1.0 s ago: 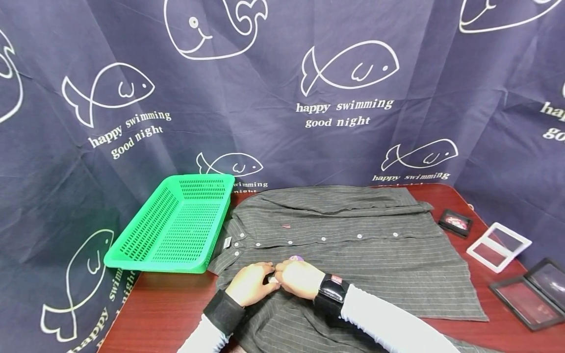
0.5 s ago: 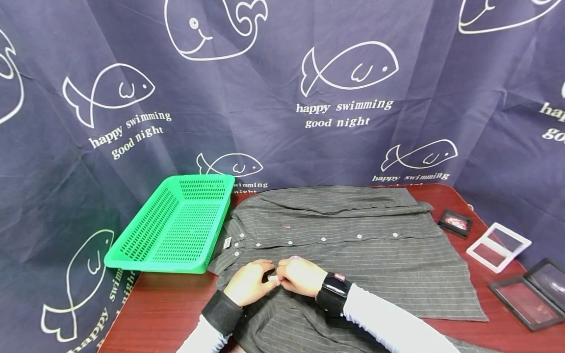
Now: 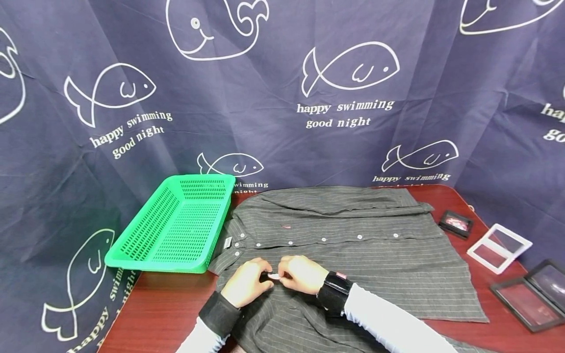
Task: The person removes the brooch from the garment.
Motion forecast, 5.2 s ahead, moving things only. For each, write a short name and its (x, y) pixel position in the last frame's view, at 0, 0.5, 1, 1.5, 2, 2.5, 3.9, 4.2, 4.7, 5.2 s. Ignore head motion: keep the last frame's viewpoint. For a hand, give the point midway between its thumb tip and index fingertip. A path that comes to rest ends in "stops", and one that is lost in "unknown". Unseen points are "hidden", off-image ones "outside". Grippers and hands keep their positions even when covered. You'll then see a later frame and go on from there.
round red badge brooch: (275, 277) (276, 275) (276, 273) (277, 272) (277, 272) (277, 272) (279, 277) (282, 277) (295, 256) (305, 245)
right hand: (287, 280) (287, 279) (288, 276) (289, 274) (289, 272) (290, 272) (292, 276) (295, 275) (308, 258) (316, 246)

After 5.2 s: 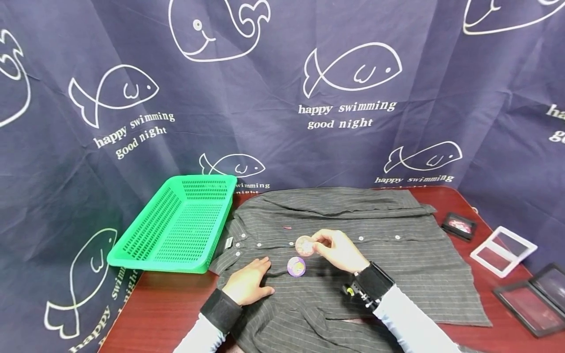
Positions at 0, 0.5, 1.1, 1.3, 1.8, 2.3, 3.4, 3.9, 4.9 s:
round red badge brooch: (305, 246) (313, 237) (316, 234) (317, 233) (318, 229) (319, 228) (316, 228) (310, 234) (304, 239)
left hand: (277, 279) (277, 278) (277, 278) (279, 272) (288, 254) (299, 245) (309, 240) (307, 239) (301, 241)
right hand: (317, 247) (325, 238) (329, 236) (328, 236) (330, 232) (332, 229) (330, 234) (326, 238) (318, 243)

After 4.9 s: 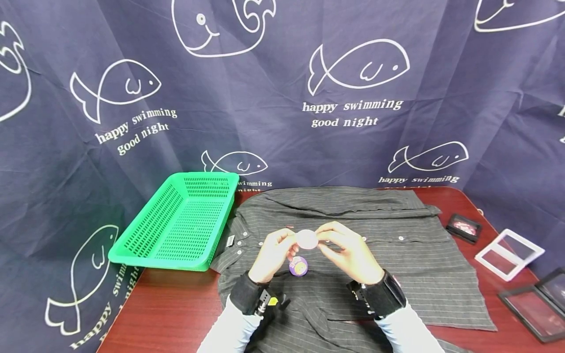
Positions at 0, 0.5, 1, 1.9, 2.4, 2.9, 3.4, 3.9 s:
right hand: (322, 244) (327, 235) (325, 228) (319, 241) stops

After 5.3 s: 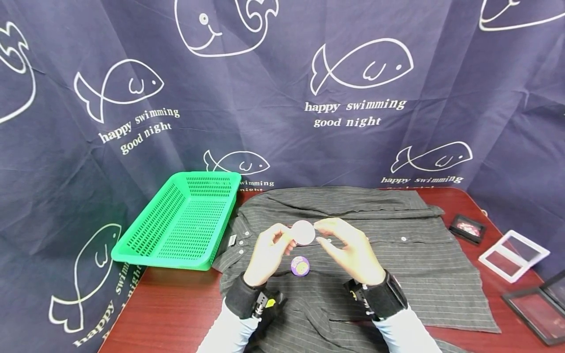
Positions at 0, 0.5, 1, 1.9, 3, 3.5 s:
round red badge brooch: (303, 232) (304, 233) (303, 233) (315, 225) (364, 217) (383, 221)
right hand: (322, 236) (318, 237) (318, 237) (331, 229) (379, 224) (398, 228)

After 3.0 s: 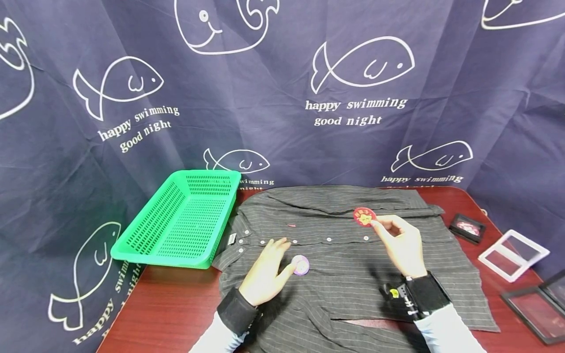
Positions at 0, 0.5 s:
round red badge brooch: (365, 217) (383, 221)
right hand: (379, 223) (398, 227)

